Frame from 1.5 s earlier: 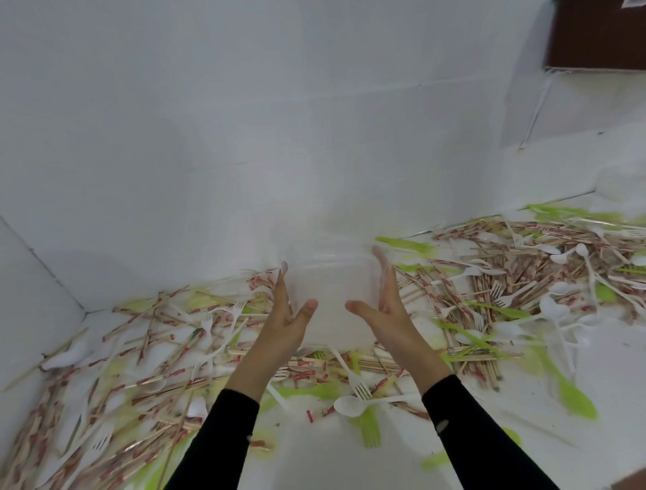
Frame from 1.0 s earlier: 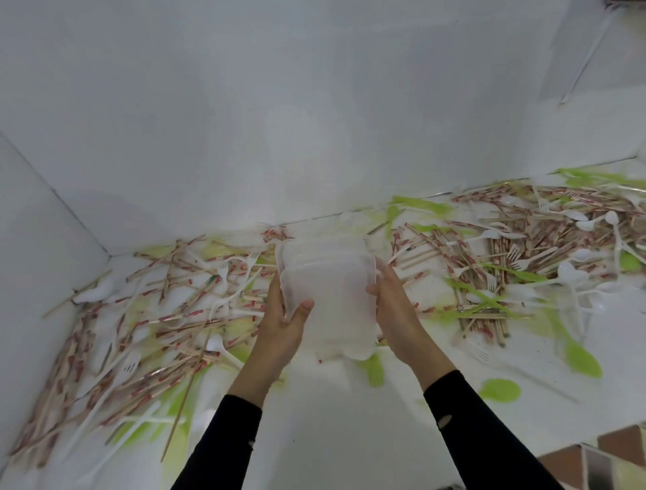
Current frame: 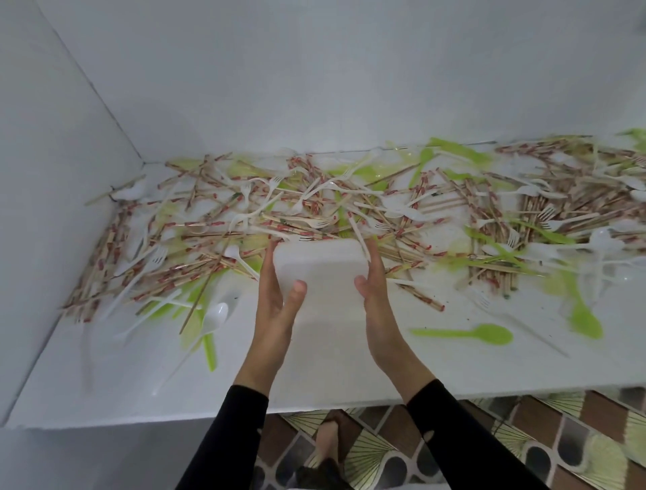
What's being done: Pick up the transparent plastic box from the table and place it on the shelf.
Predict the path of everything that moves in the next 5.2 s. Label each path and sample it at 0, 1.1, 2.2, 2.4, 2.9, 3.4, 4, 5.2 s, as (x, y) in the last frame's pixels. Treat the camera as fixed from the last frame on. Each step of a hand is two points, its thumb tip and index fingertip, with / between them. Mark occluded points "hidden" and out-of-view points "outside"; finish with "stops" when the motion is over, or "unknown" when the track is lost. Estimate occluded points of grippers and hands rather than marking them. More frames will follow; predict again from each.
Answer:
transparent plastic box: (321, 283) (491, 228) outside outside outside outside outside outside
left hand: (311, 280)/(279, 242) (453, 172)/(475, 201) outside outside outside outside outside outside
right hand: (354, 271)/(368, 240) (544, 262)/(551, 237) outside outside outside outside outside outside

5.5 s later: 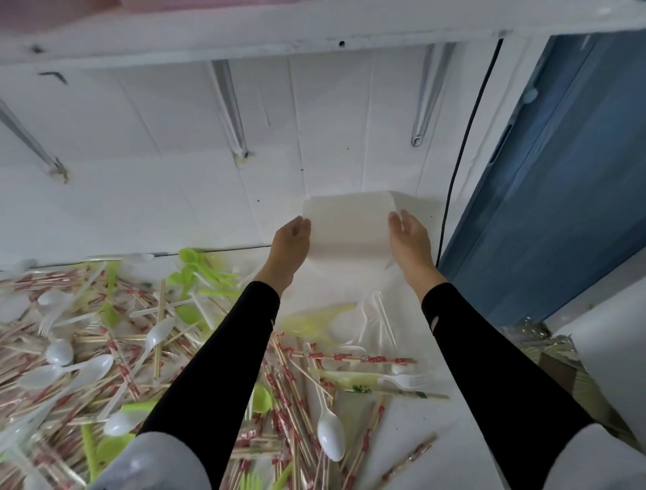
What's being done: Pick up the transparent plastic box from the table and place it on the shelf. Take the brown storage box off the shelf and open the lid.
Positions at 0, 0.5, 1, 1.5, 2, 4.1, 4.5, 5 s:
brown storage box: outside outside outside outside (10, 463) hidden hidden (289, 460)
left hand: (307, 223)/(318, 232) (6, 193)/(53, 171) unknown
right hand: (393, 213)/(393, 212) (103, 208)/(47, 210) unknown

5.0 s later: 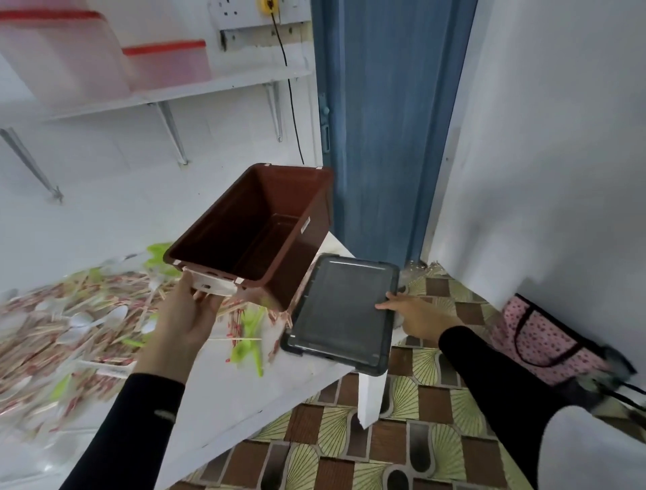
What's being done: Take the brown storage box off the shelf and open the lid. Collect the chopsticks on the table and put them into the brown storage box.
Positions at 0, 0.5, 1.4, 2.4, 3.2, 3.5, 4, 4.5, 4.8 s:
brown storage box: (257, 232) (354, 264) (353, 283) stops
gray box lid: (341, 313) (302, 302) stops
bunch of wrapped chopsticks: hidden hidden hidden hidden (158, 213) (134, 255) (166, 268) (115, 237) (205, 283)
bunch of wrapped chopsticks: hidden hidden hidden hidden (259, 281) (235, 300) (262, 299) (231, 289) (232, 299)
left hand: (195, 267)/(210, 262) (262, 276)/(286, 289) (254, 314)/(268, 297) (289, 259)/(294, 247) (164, 216)/(165, 207) (142, 256)/(139, 280) (172, 277)/(177, 275) (116, 220)/(128, 221) (217, 301)/(213, 283)
right hand: (409, 321)/(375, 304) (393, 282)/(389, 261) (246, 275)/(239, 268) (254, 318)/(259, 299) (254, 289)/(261, 294) (220, 309)/(243, 304) (257, 298)/(261, 307) (227, 292)/(235, 291) (226, 292)/(225, 303)

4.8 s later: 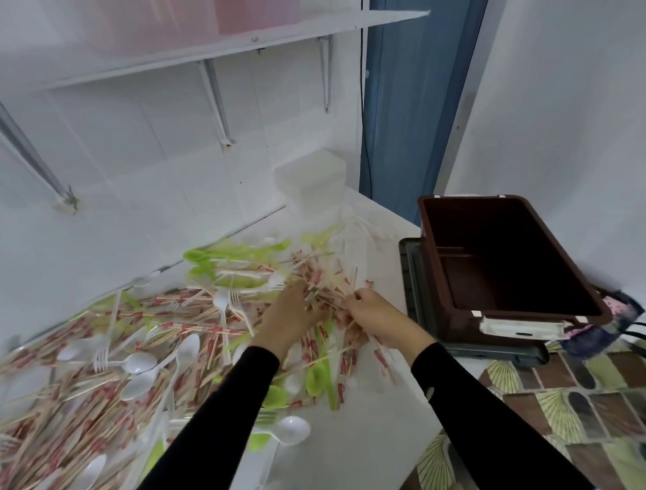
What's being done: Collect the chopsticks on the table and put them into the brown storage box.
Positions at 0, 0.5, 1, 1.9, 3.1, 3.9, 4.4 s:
bunch of wrapped chopsticks: (303, 291) (286, 299) (311, 290) (277, 256) (314, 257) (280, 234) (136, 318)
bunch of wrapped chopsticks: (353, 306) (352, 305) (384, 311) (382, 283) (358, 321) (377, 289) (284, 342)
left hand: (328, 311)/(309, 289) (291, 299)/(286, 311) (319, 287)/(317, 304) (287, 255)/(297, 264) (318, 273)/(309, 277) (297, 237)/(302, 242) (143, 290)/(162, 295)
right hand: (344, 299)/(344, 311) (337, 307)/(358, 315) (376, 302)/(369, 314) (373, 271)/(366, 273) (347, 319)/(362, 323) (367, 287)/(370, 291) (289, 342)/(276, 338)

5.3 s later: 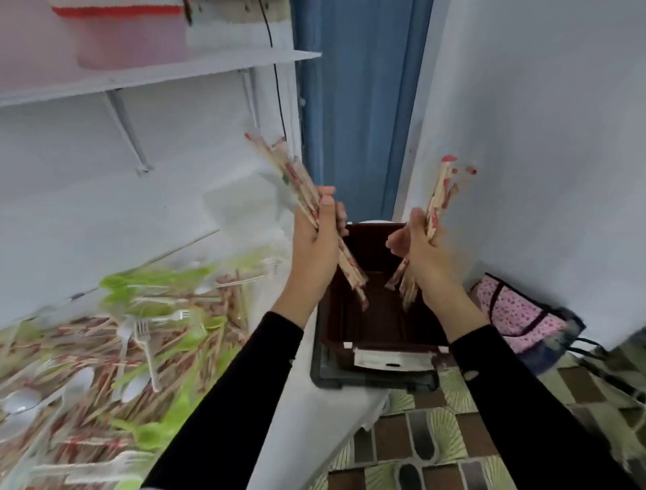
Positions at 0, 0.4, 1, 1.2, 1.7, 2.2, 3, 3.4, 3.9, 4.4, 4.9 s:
bunch of wrapped chopsticks: (318, 217) (358, 284) (362, 298) stops
bunch of wrapped chopsticks: (429, 232) (388, 300) (385, 305) stops
bunch of wrapped chopsticks: hidden hidden hidden hidden hidden hidden (174, 368) (131, 397) (171, 370) (160, 380) (167, 373)
bunch of wrapped chopsticks: hidden hidden hidden hidden hidden hidden (243, 308) (231, 318) (228, 318) (229, 318) (232, 255)
left hand: (327, 195)/(337, 194) (377, 279)/(347, 262) (168, 387)/(177, 371) outside/(104, 464) (151, 450)/(156, 430) (135, 434)/(139, 422) (162, 393)/(173, 374) (127, 387)/(122, 392) (178, 378)/(171, 378) (172, 381)/(159, 384) (171, 374)/(164, 372)
right hand: (415, 207)/(391, 232) (378, 271)/(400, 264) (221, 331)/(202, 321) (187, 405)/(168, 402) (178, 423)/(169, 412) (228, 378)/(216, 371) (243, 312)/(240, 299) (226, 318)/(225, 326) (228, 322)/(234, 322) (227, 329)/(232, 333) (230, 268)/(223, 271)

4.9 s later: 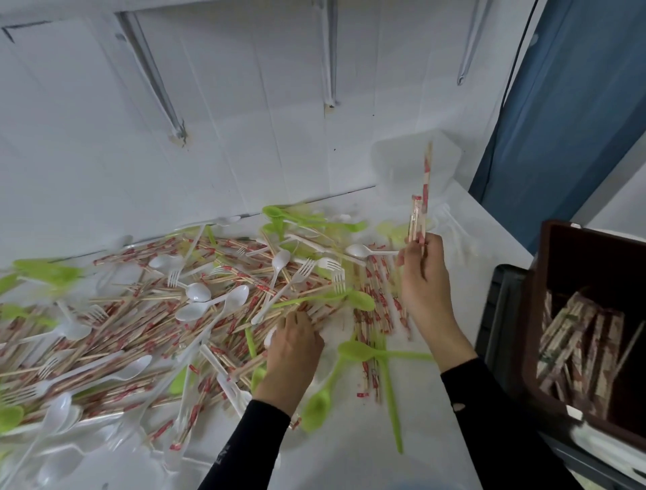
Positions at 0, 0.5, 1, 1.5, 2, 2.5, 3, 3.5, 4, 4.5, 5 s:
bunch of wrapped chopsticks: (308, 321) (279, 239) (301, 256) (360, 275) (342, 251) (323, 262) (285, 210) (380, 242) (323, 233) (232, 250) (306, 268)
bunch of wrapped chopsticks: (419, 227) (415, 256) (393, 253) (397, 275) (392, 289) (396, 283) (381, 290) (406, 268) (385, 295) (309, 274) (372, 229)
left hand: (312, 325)/(305, 318) (292, 239)/(293, 249) (314, 268)/(315, 270) (371, 301)/(349, 293) (348, 253)/(347, 261) (341, 264)/(341, 263) (305, 218)/(311, 231) (364, 250)/(365, 253) (319, 245)/(314, 246) (245, 262)/(247, 260) (306, 273)/(297, 278)
right hand: (412, 241)/(403, 243) (396, 241)/(400, 256) (384, 252)/(378, 261) (395, 275)/(402, 286) (381, 287)/(401, 295) (386, 285)/(394, 298) (364, 277)/(361, 290) (405, 271)/(412, 274) (365, 278)/(367, 283) (302, 287)/(309, 286) (360, 226)/(360, 235)

